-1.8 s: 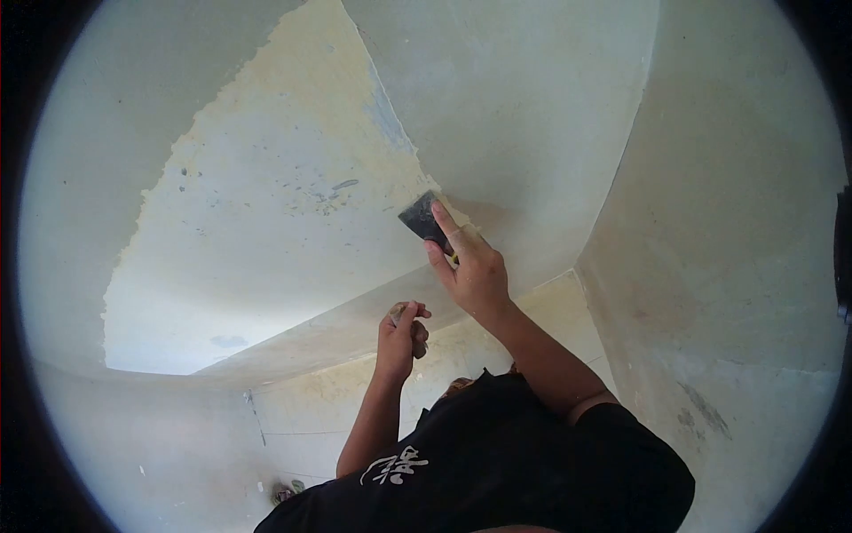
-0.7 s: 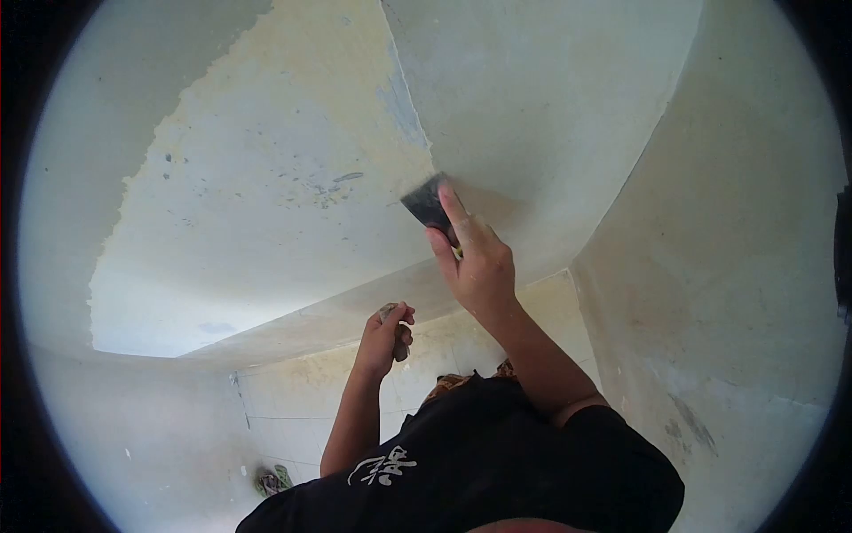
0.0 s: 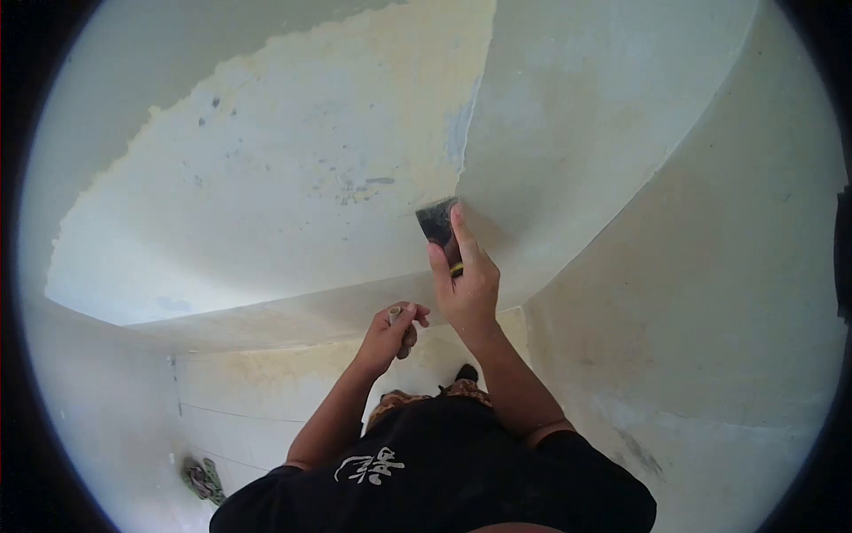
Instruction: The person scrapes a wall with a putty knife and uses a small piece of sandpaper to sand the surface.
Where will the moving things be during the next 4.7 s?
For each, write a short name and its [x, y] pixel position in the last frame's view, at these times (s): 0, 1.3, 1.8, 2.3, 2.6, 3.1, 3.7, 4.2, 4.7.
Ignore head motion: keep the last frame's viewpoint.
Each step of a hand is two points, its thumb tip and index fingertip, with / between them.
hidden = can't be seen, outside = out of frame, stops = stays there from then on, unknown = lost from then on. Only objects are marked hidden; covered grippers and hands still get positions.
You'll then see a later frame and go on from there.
putty knife with black and yellow handle: [450, 251] [435, 301] [446, 291] [454, 292] [454, 293] [457, 294] [451, 302] [465, 294] [533, 382]
small rolled piece of sandpaper: [395, 314] [371, 320] [388, 309] [405, 312] [401, 310] [406, 311] [407, 318] hidden hidden
left hand: [427, 308]/[436, 318] [378, 315]/[392, 318] [384, 312]/[397, 311] [407, 309]/[408, 313] [405, 311]/[405, 314] [411, 313]/[412, 317] [414, 317]/[414, 324] [427, 299]/[429, 313] [368, 397]/[362, 406]
right hand: [448, 256]/[473, 219] [467, 265]/[432, 287] [474, 263]/[439, 285] [480, 265]/[445, 288] [481, 269]/[447, 289] [483, 271]/[449, 293] [474, 278]/[443, 300] [491, 276]/[459, 295] [525, 375]/[528, 379]

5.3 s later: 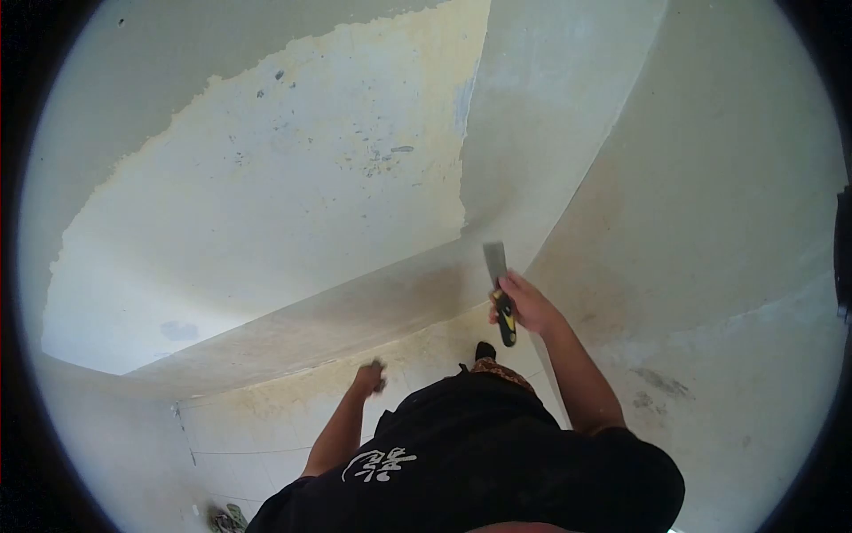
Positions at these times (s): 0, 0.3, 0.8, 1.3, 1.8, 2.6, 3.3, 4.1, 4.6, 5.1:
putty knife with black and yellow handle: [501, 293] [466, 229] [453, 219] [451, 214] [452, 201] [454, 212] [457, 207] [456, 196] [458, 201] [462, 188]
small rolled piece of sandpaper: [377, 370] [414, 260] [421, 222] [422, 217] [419, 206] [424, 218] [427, 213] [423, 199] [425, 204] [428, 191]
left hand: [380, 363]/[383, 373] [430, 255]/[438, 256] [448, 209]/[443, 218] [445, 201]/[442, 219] [446, 191]/[443, 213] [449, 201]/[444, 220] [451, 194]/[447, 216] [450, 183]/[447, 207] [450, 183]/[447, 208] [454, 173]/[451, 199]
right hand: [504, 279]/[495, 286] [467, 210]/[460, 233] [459, 205]/[450, 231] [454, 201]/[451, 225] [457, 191]/[454, 219] [457, 200]/[454, 226] [460, 194]/[459, 224] [462, 184]/[459, 214] [462, 184]/[459, 213] [466, 175]/[462, 206]

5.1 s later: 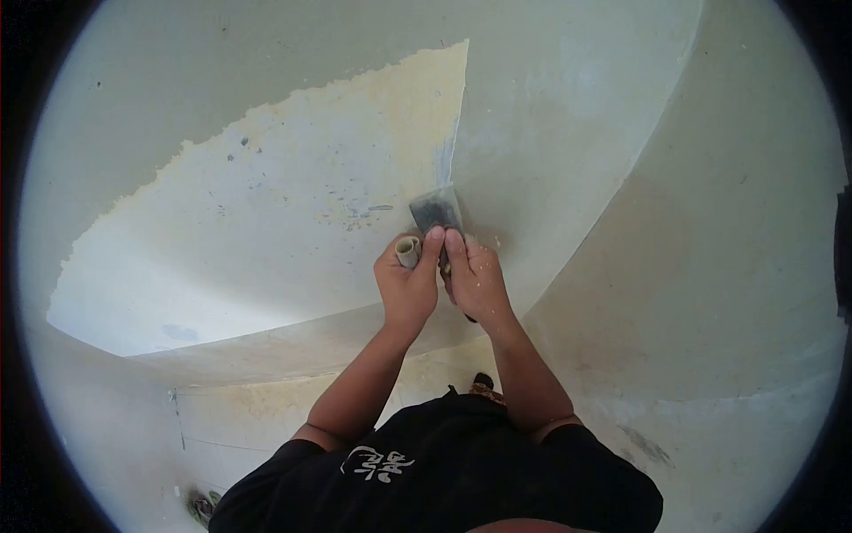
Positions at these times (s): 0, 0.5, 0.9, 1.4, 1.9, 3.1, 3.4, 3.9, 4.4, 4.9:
putty knife with black and yellow handle: [445, 247] [445, 245] [445, 250] [447, 237] [447, 233] [524, 351] [478, 292] [452, 260] [440, 236] [441, 228]
small rolled piece of sandpaper: [407, 249] [406, 243] [407, 247] [408, 235] [405, 224] [373, 409] [385, 517] [326, 349] [397, 236] [401, 228]
left hand: [436, 232]/[432, 258] [436, 223]/[436, 249] [436, 227]/[435, 251] [438, 212]/[437, 237] [440, 200]/[440, 234] [381, 414]/[379, 417] outside [337, 341]/[357, 358] [431, 219]/[433, 230] [434, 201]/[438, 227]
right hand: [449, 234]/[446, 262] [452, 222]/[445, 260] [450, 227]/[445, 264] [453, 210]/[446, 249] [456, 202]/[439, 245] [520, 344]/[520, 355] [471, 286]/[473, 301] [449, 249]/[447, 272] [445, 215]/[436, 252] [444, 211]/[439, 245]

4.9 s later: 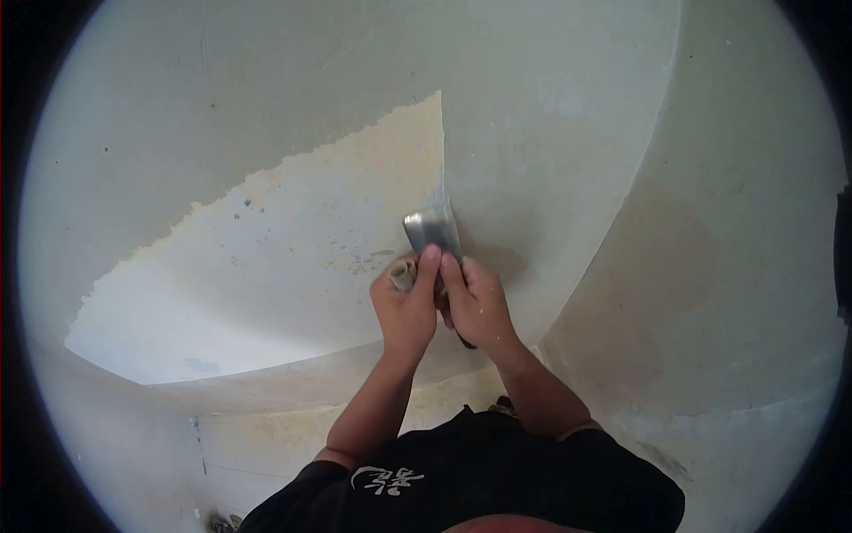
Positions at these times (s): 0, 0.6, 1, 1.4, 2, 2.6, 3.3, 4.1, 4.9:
putty knife with black and yellow handle: [441, 270] [441, 257] [442, 253] [438, 246] [442, 249] [448, 245] [450, 237] [461, 219] [468, 227]
small rolled piece of sandpaper: [402, 273] [400, 258] [398, 252] [392, 245] [397, 243] [402, 237] [403, 228] [410, 203] [421, 207]
left hand: [431, 246]/[437, 270] [430, 227]/[438, 252] [430, 225]/[438, 259] [425, 219]/[434, 255] [431, 215]/[440, 252] [432, 208]/[442, 240] [435, 197]/[444, 237] [444, 166]/[452, 218] [451, 168]/[460, 217]
right hand: [443, 254]/[441, 286] [445, 234]/[433, 271] [445, 232]/[438, 272] [442, 224]/[434, 266] [448, 222]/[442, 267] [451, 214]/[449, 261] [453, 204]/[453, 257] [464, 175]/[466, 235] [468, 178]/[471, 235]

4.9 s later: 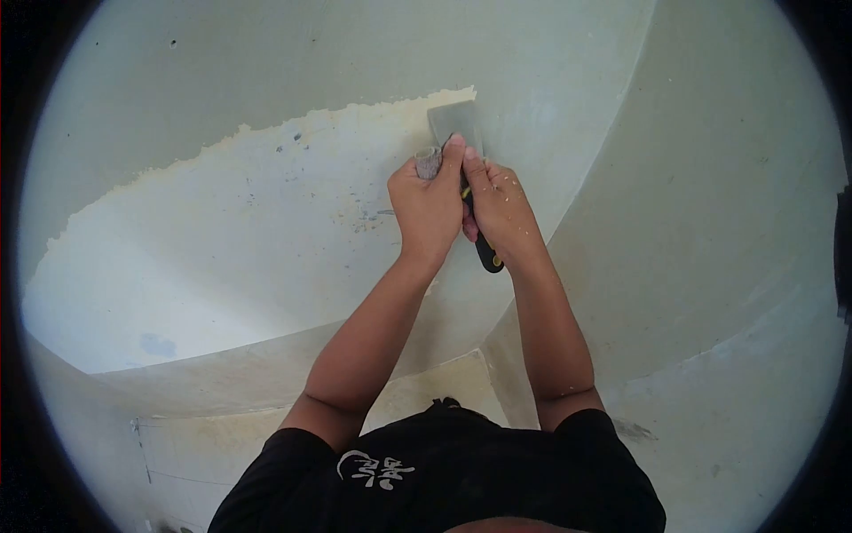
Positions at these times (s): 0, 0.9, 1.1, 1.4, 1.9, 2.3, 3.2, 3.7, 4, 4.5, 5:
putty knife with black and yellow handle: [463, 183] [461, 171] [448, 214] [454, 172] [453, 163] [445, 159] [444, 180] [434, 158] [433, 171] [435, 177] [472, 350]
small rolled piece of sandpaper: [429, 163] [424, 146] [416, 198] [418, 148] [416, 140] [402, 127] [403, 157] [389, 129] [390, 135] [396, 146] [396, 347]
left hand: [458, 135]/[458, 174] [456, 130]/[457, 167] [441, 172]/[441, 204] [449, 127]/[445, 168] [446, 123]/[445, 157] [443, 107]/[439, 141] [436, 128]/[441, 157] [424, 109]/[429, 150] [426, 115]/[429, 155] [432, 116]/[430, 159] [411, 349]/[396, 358]
right hand: [468, 144]/[462, 191] [466, 141]/[455, 186] [452, 181]/[447, 224] [460, 135]/[449, 183] [460, 131]/[453, 185] [454, 122]/[445, 178] [450, 137]/[448, 192] [442, 120]/[437, 181] [439, 129]/[428, 180] [442, 130]/[428, 180] [471, 336]/[473, 359]

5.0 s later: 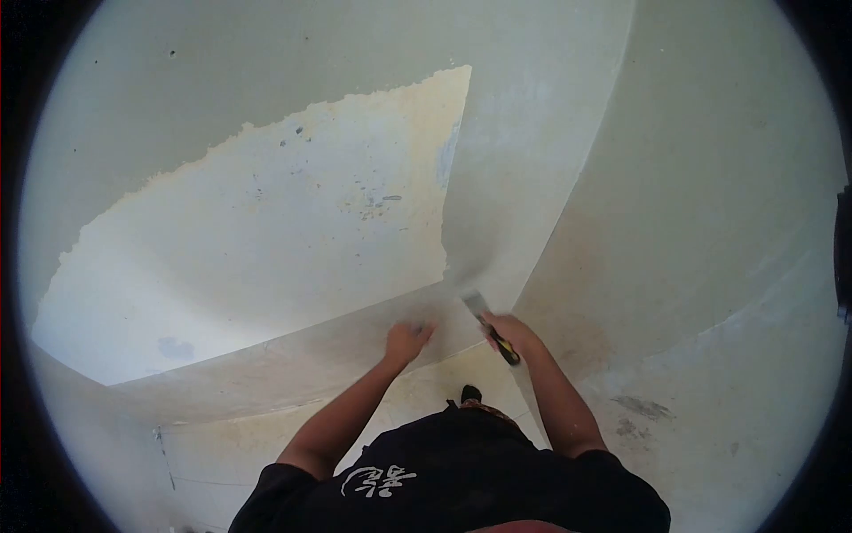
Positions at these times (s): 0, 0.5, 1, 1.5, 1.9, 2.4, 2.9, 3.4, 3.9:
putty knife with black and yellow handle: [490, 328] [547, 374] [464, 256] [416, 290] [425, 282] [415, 301] [422, 300] stops
small rolled piece of sandpaper: [417, 329] [335, 447] [398, 286] [373, 321] [377, 302] [380, 314] [390, 308] [389, 316] [394, 314]
left hand: [431, 330]/[417, 340] [341, 435]/[344, 444] [414, 281]/[415, 279] [376, 316]/[385, 313] [380, 296]/[389, 296] [389, 313]/[389, 313] [393, 310]/[394, 309] [394, 313]/[398, 314] [402, 318]/[402, 316]
right hand: [488, 314]/[491, 337] [557, 359]/[547, 373] [470, 245]/[455, 255] [420, 276]/[408, 291] [437, 265]/[415, 281] [429, 285]/[405, 302] [440, 286]/[413, 303] [437, 286]/[414, 301] [446, 278]/[421, 288]

